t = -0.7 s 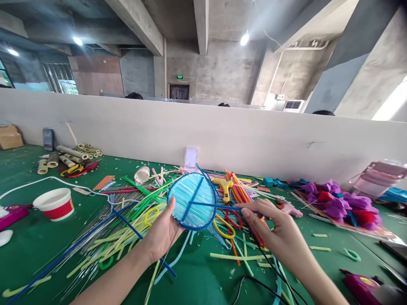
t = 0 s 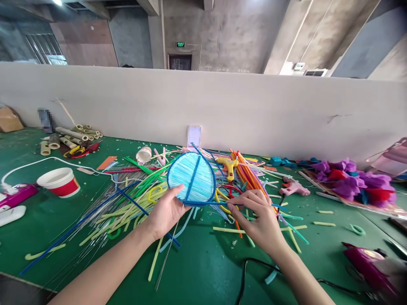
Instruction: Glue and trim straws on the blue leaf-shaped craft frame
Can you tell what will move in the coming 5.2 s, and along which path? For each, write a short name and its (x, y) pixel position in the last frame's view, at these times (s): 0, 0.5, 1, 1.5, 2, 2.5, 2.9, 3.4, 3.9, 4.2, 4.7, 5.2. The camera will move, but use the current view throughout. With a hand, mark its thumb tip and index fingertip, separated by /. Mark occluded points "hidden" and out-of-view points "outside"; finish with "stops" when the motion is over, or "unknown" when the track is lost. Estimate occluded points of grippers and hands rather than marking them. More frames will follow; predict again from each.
blue leaf-shaped craft frame: (191, 179) (194, 181) (196, 182) (202, 188) (204, 191) (207, 193) (207, 192) (208, 187) (207, 190) (209, 191) (209, 191) (206, 188)
dark blue pipe-cleaner straw: (229, 204) (232, 207) (234, 203) (242, 198) (236, 201) (237, 210) (236, 213) (246, 208) (244, 209) (243, 212) stops
left hand: (186, 187)/(190, 174) (191, 201)/(191, 184) (189, 200)/(188, 174) (191, 204)/(194, 178) (190, 216)/(192, 200) (196, 218)/(204, 200) (195, 215)/(203, 199) (196, 211)/(202, 197) (189, 192)/(201, 184) (189, 194)/(198, 189) (187, 192)/(199, 193) (185, 189)/(197, 189)
right hand: (230, 205)/(228, 206) (231, 208)/(228, 208) (233, 209)/(222, 204) (238, 207)/(223, 209) (235, 210)/(220, 211) (232, 213)/(216, 214) (232, 216)/(215, 215) (235, 214)/(219, 213) (238, 214)/(221, 210) (235, 217)/(217, 213) (240, 213)/(227, 207) (237, 215)/(224, 208)

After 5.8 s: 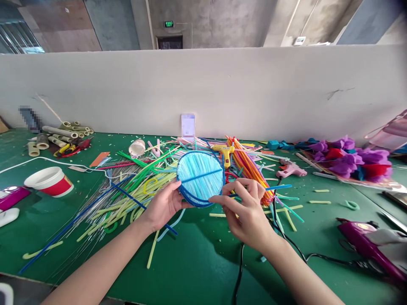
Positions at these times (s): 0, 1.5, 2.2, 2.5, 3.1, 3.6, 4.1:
dark blue pipe-cleaner straw: (231, 197) (227, 199) (229, 198) (228, 198) (223, 203) (220, 206) (210, 207)
left hand: (182, 180)/(192, 178) (191, 191)/(195, 180) (188, 191)/(193, 181) (188, 189)/(191, 173) (192, 186)/(190, 169) (191, 183)/(190, 170) (184, 181)/(184, 168)
right hand: (228, 202)/(211, 199) (224, 204)/(202, 202) (227, 200)/(211, 200) (227, 202)/(208, 203) (221, 207)/(202, 208) (221, 213)/(196, 208) (216, 211)/(203, 203)

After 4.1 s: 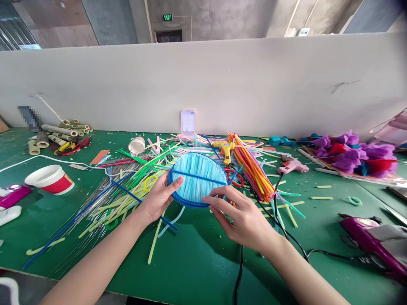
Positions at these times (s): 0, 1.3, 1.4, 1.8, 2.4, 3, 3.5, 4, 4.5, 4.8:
blue leaf-shaped craft frame: (198, 180) (193, 187) (193, 188) (193, 187) (195, 185) (196, 186) (195, 187) (195, 186) (194, 186) (201, 185)
dark blue pipe-cleaner straw: (210, 203) (207, 211) (207, 211) (206, 212) (207, 209) (206, 211) (205, 212) (204, 212) (201, 212) (198, 210)
left hand: (184, 178)/(184, 165) (184, 176)/(186, 172) (184, 177)/(186, 171) (184, 176)/(183, 169) (188, 182)/(186, 171) (188, 185)/(181, 166) (188, 186)/(182, 165) (186, 181)/(180, 165) (187, 180)/(182, 169) (193, 186)/(192, 172)
right hand: (216, 208)/(203, 200) (210, 210)/(199, 211) (210, 211)/(198, 210) (207, 214)/(197, 211) (214, 210)/(199, 205) (213, 210)/(198, 207) (216, 208)/(199, 205) (217, 209)/(199, 211) (219, 210)/(197, 210) (219, 211)/(196, 208)

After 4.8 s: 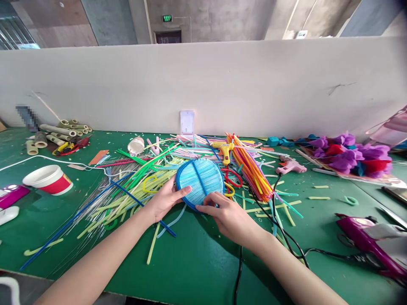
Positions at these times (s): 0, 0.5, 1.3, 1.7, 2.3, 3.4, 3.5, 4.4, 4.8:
blue leaf-shaped craft frame: (200, 185) (193, 182) (194, 186) (195, 187) (192, 185) (182, 163) (187, 165) (192, 169) (194, 168)
dark blue pipe-cleaner straw: (197, 210) (197, 207) (195, 213) (194, 212) (196, 209) (192, 188) (197, 193) (204, 198) (203, 198)
left hand: (192, 186)/(191, 172) (188, 181)/(181, 166) (188, 182)/(185, 172) (193, 191)/(186, 170) (188, 186)/(183, 169) (180, 173)/(162, 155) (184, 177)/(164, 157) (197, 191)/(168, 162) (200, 194)/(181, 165)
right hand: (218, 211)/(195, 208) (217, 207)/(198, 201) (215, 210)/(196, 210) (213, 211)/(195, 211) (214, 208)/(199, 209) (208, 192)/(208, 198) (208, 192)/(206, 201) (210, 191)/(211, 203) (209, 193)/(211, 204)

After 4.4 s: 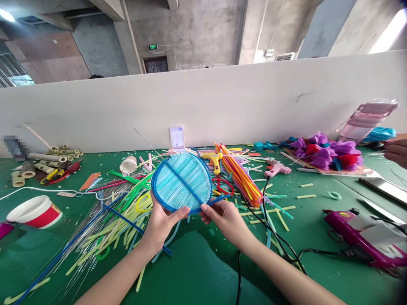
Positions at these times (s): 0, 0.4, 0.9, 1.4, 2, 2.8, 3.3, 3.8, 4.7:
dark blue pipe-cleaner straw: (195, 211) (195, 212) (195, 212) (194, 211) (194, 213) (196, 214) (197, 212) (200, 209) (204, 205)
left hand: (187, 205)/(159, 179) (191, 208)/(172, 181) (190, 207)/(171, 181) (188, 205)/(172, 181) (191, 207)/(174, 181) (190, 208)/(179, 183) (170, 192)/(176, 200) (174, 195)/(180, 191) (175, 192)/(178, 193)
right hand: (200, 203)/(203, 215) (200, 206)/(204, 217) (199, 209)/(201, 215) (201, 205)/(205, 212) (200, 205)/(207, 217) (199, 209)/(204, 219) (201, 207)/(206, 216) (204, 204)/(206, 210) (209, 197)/(212, 204)

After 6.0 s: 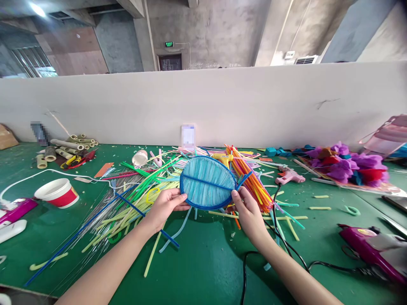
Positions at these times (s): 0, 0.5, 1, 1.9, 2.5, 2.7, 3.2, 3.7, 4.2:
blue leaf-shaped craft frame: (208, 182) (209, 185) (211, 184) (210, 188) (207, 181) (205, 183) (199, 185) stops
left hand: (191, 194)/(193, 196) (190, 193)/(191, 191) (190, 195)/(192, 191) (188, 193)/(188, 192) (187, 189)/(191, 191) (193, 198)/(195, 194) (201, 208)/(203, 204) (200, 210)/(202, 208) (200, 210)/(201, 199)
right hand: (232, 189)/(235, 200) (233, 188)/(235, 197) (236, 187)/(237, 196) (238, 185)/(234, 192) (221, 197)/(219, 201) (219, 198)/(220, 205) (210, 207)/(208, 213) (219, 197)/(218, 210) (222, 195)/(222, 208)

